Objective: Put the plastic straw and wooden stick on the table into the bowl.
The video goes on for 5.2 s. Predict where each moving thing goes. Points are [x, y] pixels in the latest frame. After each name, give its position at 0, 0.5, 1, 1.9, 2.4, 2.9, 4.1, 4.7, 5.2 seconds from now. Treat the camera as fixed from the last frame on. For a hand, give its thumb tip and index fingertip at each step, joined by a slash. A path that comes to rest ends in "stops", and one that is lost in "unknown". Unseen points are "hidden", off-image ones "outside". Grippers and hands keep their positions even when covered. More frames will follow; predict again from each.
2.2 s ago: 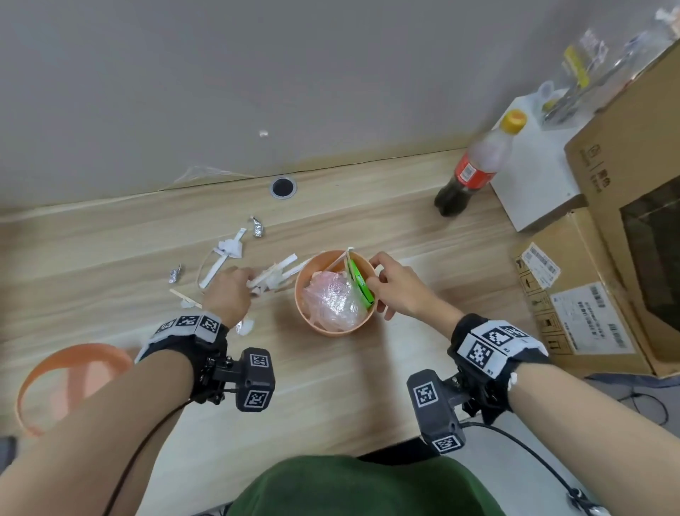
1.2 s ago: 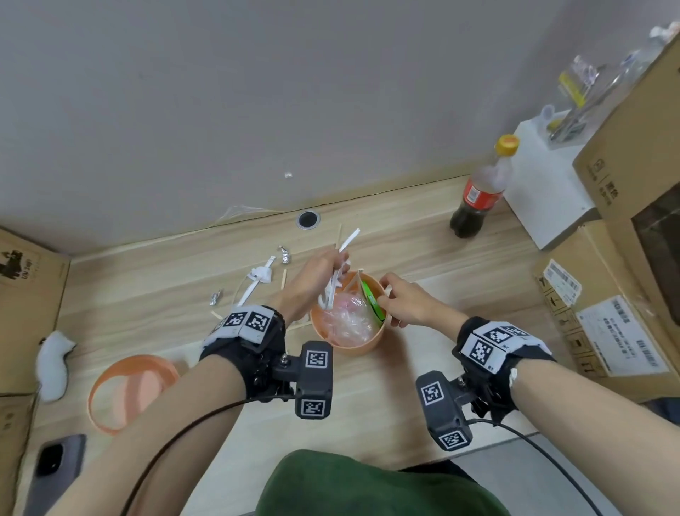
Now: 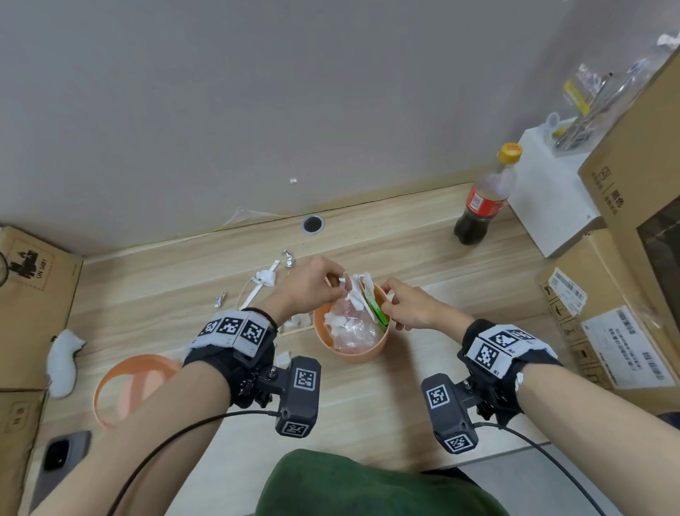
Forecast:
bunch of wrapped straw and wooden stick: [355, 296] [355, 295] [359, 295] [336, 295] [331, 292] [341, 301] [343, 321] stops
bunch of white wrapped straws: [299, 320] [299, 320] [299, 320] [299, 320] [299, 320] [299, 320] [299, 320] [299, 320] [306, 294]
left hand: [344, 291]/[348, 293] [337, 297]/[344, 294] [351, 289]/[346, 294] [336, 267]/[336, 270] [331, 257]/[331, 261] [338, 278]/[337, 284] [271, 304]/[294, 312] [270, 315]/[237, 286] [307, 308]/[307, 302]
right hand: [383, 305]/[379, 298] [384, 304]/[379, 297] [385, 305]/[378, 298] [372, 293]/[369, 298] [371, 291]/[361, 291] [378, 303]/[357, 312] [375, 294]/[371, 294] [373, 297]/[373, 300] [383, 302]/[384, 305]

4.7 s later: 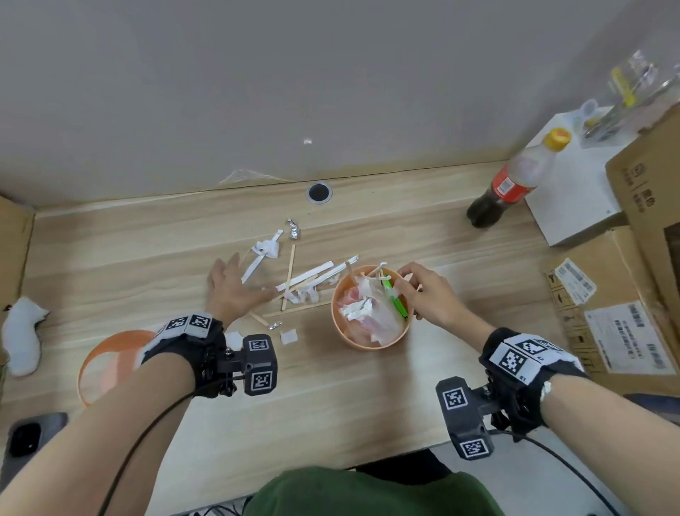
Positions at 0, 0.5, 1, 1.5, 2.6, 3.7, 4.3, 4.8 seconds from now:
orange bowl: [372, 307] [376, 307] [379, 309] [378, 314] [381, 317] [394, 325] [384, 318] [381, 330]
bunch of white wrapped straws: [314, 279] [332, 273] [303, 252] [381, 258] [398, 283] [390, 298] [387, 286] [393, 313]
left hand: [277, 290]/[237, 256] [315, 284]/[315, 278] [300, 257]/[303, 253] [375, 264]/[375, 255] [399, 258]/[399, 212] [368, 297]/[380, 271] [382, 242]/[401, 247] [418, 274]/[414, 290]
right hand: [396, 279]/[396, 282] [405, 284]/[406, 287] [409, 288]/[408, 289] [409, 289]/[409, 290] [408, 294]/[406, 289] [420, 297]/[418, 308] [421, 304]/[413, 311] [415, 317]/[403, 318]

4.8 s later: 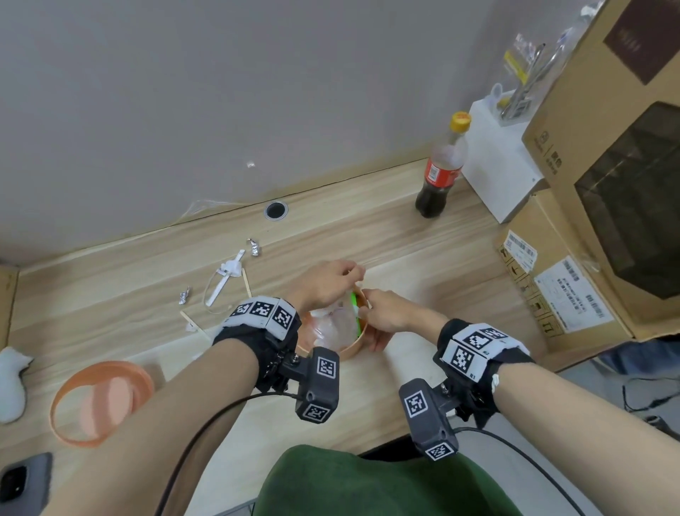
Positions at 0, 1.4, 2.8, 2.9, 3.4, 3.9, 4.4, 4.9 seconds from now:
orange bowl: [335, 325] [314, 290] [317, 309] [318, 310] [319, 314] [319, 311] [324, 311] [337, 324]
bunch of white wrapped straws: [340, 305] [343, 291] stops
white straw with crumpled wrapper: [226, 275] [238, 268] [295, 269] [297, 268] [326, 256] [324, 260] [335, 277] [341, 282]
left hand: [359, 265]/[361, 282] [241, 279]/[235, 270] [291, 264]/[292, 266] [296, 267]/[298, 268] [322, 260]/[325, 259] [289, 296]/[315, 281] [360, 222]/[372, 232] [348, 268]/[345, 281]
right hand: [363, 307]/[356, 310] [340, 290]/[334, 287] [345, 299]/[342, 305] [348, 298]/[342, 304] [350, 299]/[342, 300] [347, 297]/[341, 297] [353, 305]/[351, 306] [359, 315]/[359, 322]

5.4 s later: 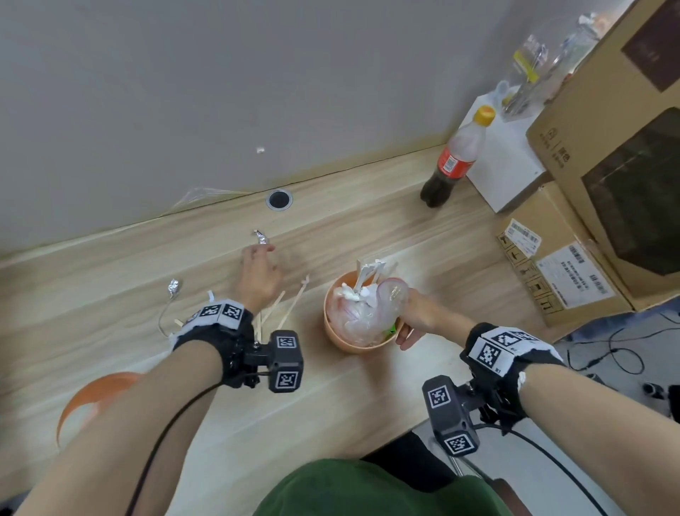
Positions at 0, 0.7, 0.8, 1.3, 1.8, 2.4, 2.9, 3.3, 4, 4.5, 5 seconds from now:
orange bowl: [362, 313] [360, 311] [360, 312] [363, 312] [363, 314] [362, 313] [372, 325] [372, 326] [371, 330] stops
crumpled silver wrapper: [260, 237] [299, 267] [304, 270] [299, 269] [362, 318] stops
bunch of wooden sticks: [277, 307] [277, 307] [277, 307] [277, 307] [277, 307] [290, 302] [286, 303] [280, 253] [368, 263] [365, 275] [355, 288]
left hand: [275, 268]/[272, 249] [294, 272]/[301, 274] [307, 276]/[308, 274] [313, 269]/[314, 273] [327, 259]/[343, 249] [272, 315]/[275, 306] [276, 319]/[276, 316] [283, 267]/[291, 260] [360, 209]/[356, 261] [372, 234]/[350, 269] [365, 256]/[358, 290]
right hand: [385, 308]/[383, 313] [388, 310]/[381, 306] [388, 309]/[381, 305] [394, 315]/[386, 315] [395, 317]/[388, 322] [392, 314]/[384, 314] [401, 327]/[395, 326] [402, 328]/[395, 332] [401, 333]/[395, 337] [396, 333]/[393, 336] [391, 330]/[389, 331]

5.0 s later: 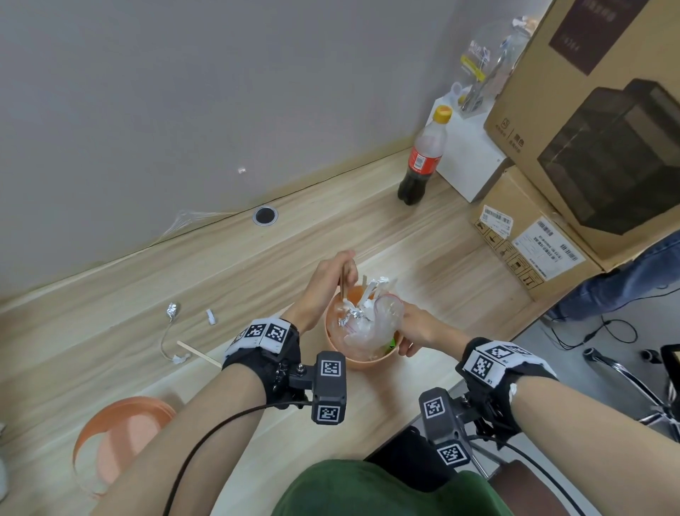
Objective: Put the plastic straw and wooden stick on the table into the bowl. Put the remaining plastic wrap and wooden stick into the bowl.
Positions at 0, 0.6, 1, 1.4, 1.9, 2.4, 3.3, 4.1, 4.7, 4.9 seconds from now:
orange bowl: [363, 327] [363, 329] [363, 328] [360, 328] [358, 329] [358, 330] [354, 331] [337, 330] [333, 329] [326, 334]
bunch of wooden sticks: [345, 283] [342, 298] [342, 298] [335, 294] stops
small white paper square: [288, 356] [288, 356] [288, 356] [289, 356] [288, 337] [286, 316] [226, 382] stops
single wooden stick: [200, 355] [200, 355] [200, 355] [200, 355] [200, 355] [200, 355] [186, 352] [247, 370] stops
thin clear plastic wrap strip: [164, 344] [164, 344] [164, 344] [164, 344] [164, 344] [164, 344] [164, 344] [189, 332] [208, 324] [260, 275]
left hand: [351, 252]/[348, 285] [341, 275]/[341, 295] [343, 276]/[342, 283] [289, 354]/[282, 341] [274, 352]/[277, 352] [300, 322]/[295, 320] [221, 373]/[208, 339] [212, 352]/[215, 352] [216, 327]/[216, 336] [227, 275]/[236, 282]
right hand: [386, 320]/[384, 323] [397, 323]/[386, 319] [393, 325]/[384, 319] [391, 323]/[382, 320] [389, 323]/[377, 315] [390, 324]/[377, 316] [385, 325]/[374, 316] [368, 319]/[357, 312] [360, 323]/[355, 321] [357, 295]/[353, 302]

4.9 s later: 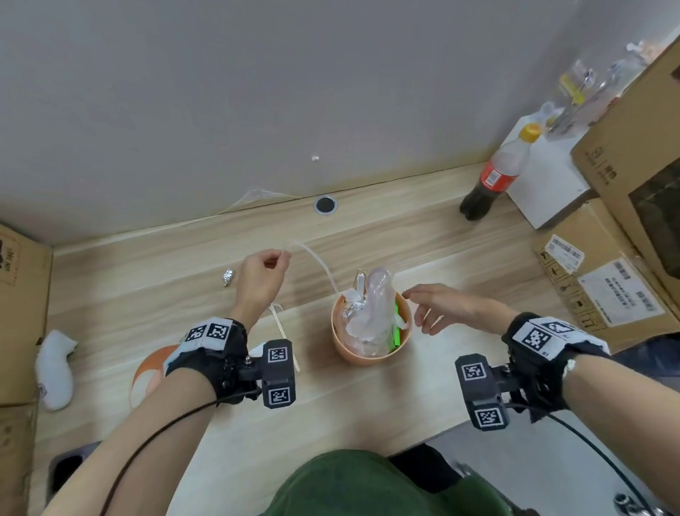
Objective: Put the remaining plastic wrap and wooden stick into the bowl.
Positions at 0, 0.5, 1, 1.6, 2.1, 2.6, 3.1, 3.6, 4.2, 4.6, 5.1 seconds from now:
thin clear plastic wrap strip: [316, 259] [368, 234] [386, 274] [375, 288] [374, 292] [370, 323] [357, 323] [357, 327] [375, 337] [379, 336] [381, 329]
left hand: [288, 252]/[293, 260] [356, 234]/[358, 238] [351, 312]/[340, 293] [350, 289]/[348, 291] [338, 293]/[343, 289] [343, 313]/[338, 296] [350, 308]/[338, 304] [350, 317]/[336, 301] [348, 308]/[336, 295] [365, 342]/[366, 336] [364, 318]/[356, 323]
right hand: [407, 297]/[400, 303] [377, 242]/[374, 258] [411, 283]/[427, 296] [395, 301]/[406, 315] [397, 298]/[404, 316] [389, 322]/[398, 338] [374, 321]/[379, 335] [373, 325]/[374, 328] [414, 317]/[404, 309] [401, 322]/[396, 323] [417, 293]/[407, 295]

